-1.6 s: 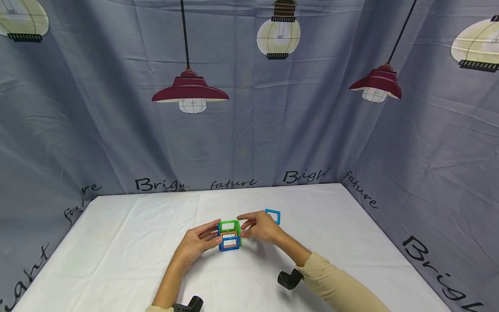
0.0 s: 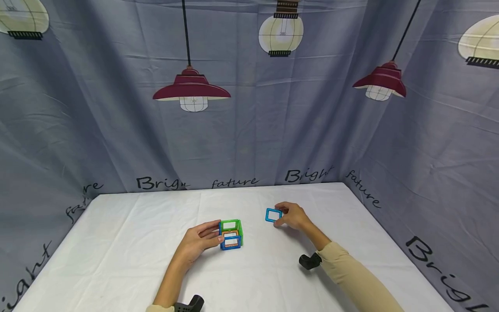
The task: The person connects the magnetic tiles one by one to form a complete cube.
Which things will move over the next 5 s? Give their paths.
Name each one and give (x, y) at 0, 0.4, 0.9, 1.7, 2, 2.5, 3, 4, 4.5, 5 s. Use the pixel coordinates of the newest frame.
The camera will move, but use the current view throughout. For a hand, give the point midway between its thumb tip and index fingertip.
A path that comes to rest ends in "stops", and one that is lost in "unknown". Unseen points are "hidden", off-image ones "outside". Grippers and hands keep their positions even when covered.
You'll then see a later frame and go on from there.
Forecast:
light blue square magnetic tile: (274, 215) (273, 216) (273, 216) (259, 215) (247, 219) (237, 223) (231, 226) stops
right hand: (281, 216) (281, 217) (282, 218) (266, 218) (255, 221) (245, 225) (239, 227) stops

